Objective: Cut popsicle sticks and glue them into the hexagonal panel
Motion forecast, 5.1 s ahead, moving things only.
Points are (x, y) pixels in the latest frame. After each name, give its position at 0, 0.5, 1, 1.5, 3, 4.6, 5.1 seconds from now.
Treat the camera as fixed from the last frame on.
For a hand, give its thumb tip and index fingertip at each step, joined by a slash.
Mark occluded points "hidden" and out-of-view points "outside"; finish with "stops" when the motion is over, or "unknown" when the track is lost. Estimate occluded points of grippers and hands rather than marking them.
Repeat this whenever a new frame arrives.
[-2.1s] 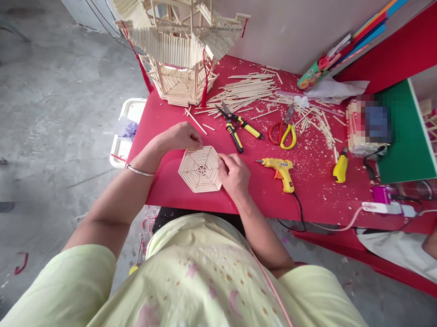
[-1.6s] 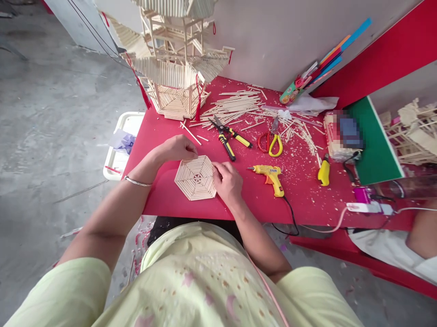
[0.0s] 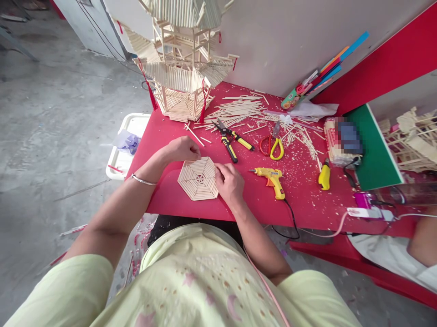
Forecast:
thin wooden stick: (197, 159) (197, 159) (197, 159) (197, 159) (201, 133) (195, 136) hidden
left hand: (196, 159)/(196, 161) (196, 159)/(196, 161) (196, 159)/(197, 160) (196, 159)/(197, 160) (204, 140)/(205, 126) (203, 132)/(203, 139) unknown

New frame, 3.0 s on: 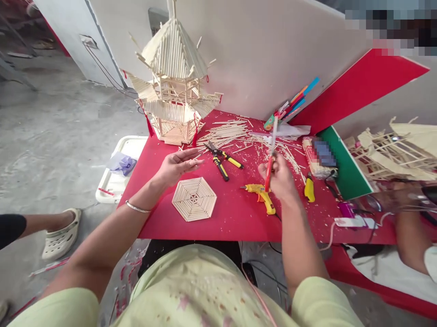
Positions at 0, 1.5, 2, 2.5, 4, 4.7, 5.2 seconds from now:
red and yellow scissors: hidden hidden hidden (211, 173) (216, 188) (218, 187) (220, 185)
thin wooden stick: (194, 157) (189, 160) hidden hidden (197, 171) stops
left hand: (197, 163)/(198, 150) (196, 156)/(196, 162) unknown

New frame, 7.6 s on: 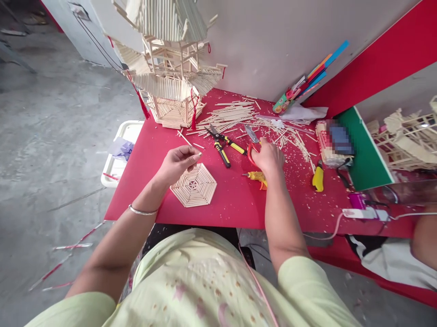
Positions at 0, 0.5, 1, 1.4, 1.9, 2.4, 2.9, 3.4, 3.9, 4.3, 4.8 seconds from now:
hexagonal stick panel: (193, 185) (193, 185) (193, 185) (193, 185) (193, 185) (193, 185) (193, 185) (193, 185) (193, 185) (196, 172) (190, 162)
yellow hot glue gun: (258, 178) (262, 181) (242, 173) (214, 136) (211, 135) (191, 137) (189, 136) (186, 135) (199, 136) (237, 115) (256, 109)
thin wooden stick: (195, 157) (189, 158) (190, 154) (196, 159) (188, 157) (184, 154) (182, 151) (177, 147) (170, 173) (164, 167) (170, 181)
left hand: (202, 157)/(199, 158) (194, 156)/(192, 157) (193, 156)/(188, 154) (198, 160)/(195, 159) (191, 158)/(185, 158) (186, 156)/(185, 157) (185, 151)/(183, 153) (179, 149)/(179, 149) (180, 179)/(167, 180) (186, 168)/(180, 165) (187, 167)/(189, 164)
right hand: (251, 149)/(260, 140) (270, 194)/(273, 185) (238, 181)/(242, 181) (202, 153)/(210, 153) (221, 168)/(235, 166) (207, 164)/(212, 162) (210, 164)/(213, 160) (210, 163)/(213, 160) (214, 163)/(218, 160) (236, 158)/(241, 154) (244, 159)/(249, 154)

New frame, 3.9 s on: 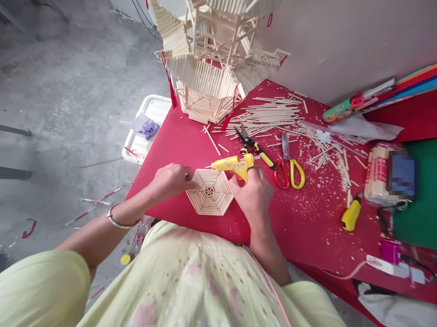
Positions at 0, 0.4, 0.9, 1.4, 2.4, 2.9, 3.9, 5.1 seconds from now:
hexagonal stick panel: (209, 192) (217, 186) (214, 177) (215, 187) stops
yellow hot glue gun: (236, 165) (271, 174) (282, 179) (269, 173) (225, 165) (224, 164) (224, 164) (245, 166)
thin wooden stick: (188, 174) (184, 177) (189, 198) (182, 176) stops
left hand: (197, 183)/(184, 182) (208, 182)/(201, 176) (209, 185)/(212, 182) (208, 184)/(199, 180) (198, 177)/(187, 186) stops
right hand: (238, 177)/(242, 173) (269, 187)/(276, 183) (280, 196)/(289, 193) (268, 189)/(274, 184) (227, 175)/(231, 173) (227, 174)/(232, 170) (228, 175)/(232, 170) (248, 177)/(251, 173)

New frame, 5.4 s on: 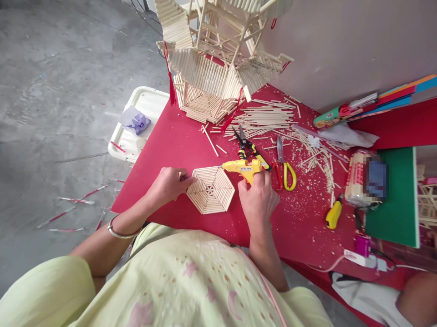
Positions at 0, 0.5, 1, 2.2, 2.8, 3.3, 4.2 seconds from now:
yellow hot glue gun: (245, 168) (246, 168) (257, 176) (280, 203) stops
thin wooden stick: (180, 175) (180, 175) (178, 174) (209, 163) (209, 165) stops
left hand: (196, 179)/(185, 189) (196, 179)/(186, 188) (195, 179)/(185, 185) (210, 161)/(201, 163) (207, 164)/(202, 168) (209, 165)/(205, 169) (212, 164)/(205, 166)
right hand: (249, 180)/(252, 176) (250, 180)/(252, 177) (254, 184)/(257, 188) (222, 195)/(219, 189) (221, 193)/(221, 183) stops

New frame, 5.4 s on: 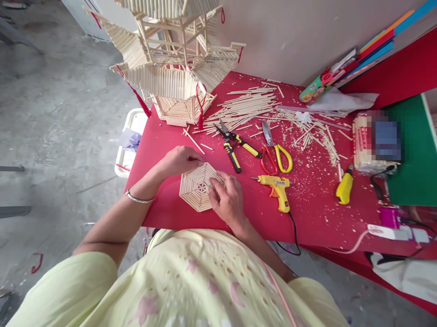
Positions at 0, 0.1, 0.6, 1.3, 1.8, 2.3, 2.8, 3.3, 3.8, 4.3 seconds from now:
hexagonal stick panel: (202, 187) (202, 187) (202, 188) (202, 187) (201, 188) (201, 189) (192, 197) stops
thin wooden stick: (194, 142) (194, 142) (194, 142) (194, 142) (195, 144) (175, 146) (175, 173) (184, 174) (192, 172) (194, 173)
left hand: (201, 163)/(202, 165) (201, 163)/(202, 164) (200, 163)/(202, 165) (200, 163)/(201, 165) (186, 142)/(194, 140) (164, 156)/(168, 156) (165, 179)/(170, 175) (173, 178)/(174, 182) (179, 172)/(182, 175) (182, 172)/(184, 174)
right hand: (212, 188)/(209, 179) (212, 188)/(209, 179) (212, 189)/(209, 179) (212, 189)/(209, 179) (216, 188)/(213, 178) (224, 187)/(223, 176) (222, 195)/(223, 186) (213, 183)/(214, 174) (211, 180)/(211, 170) (210, 178)/(209, 171)

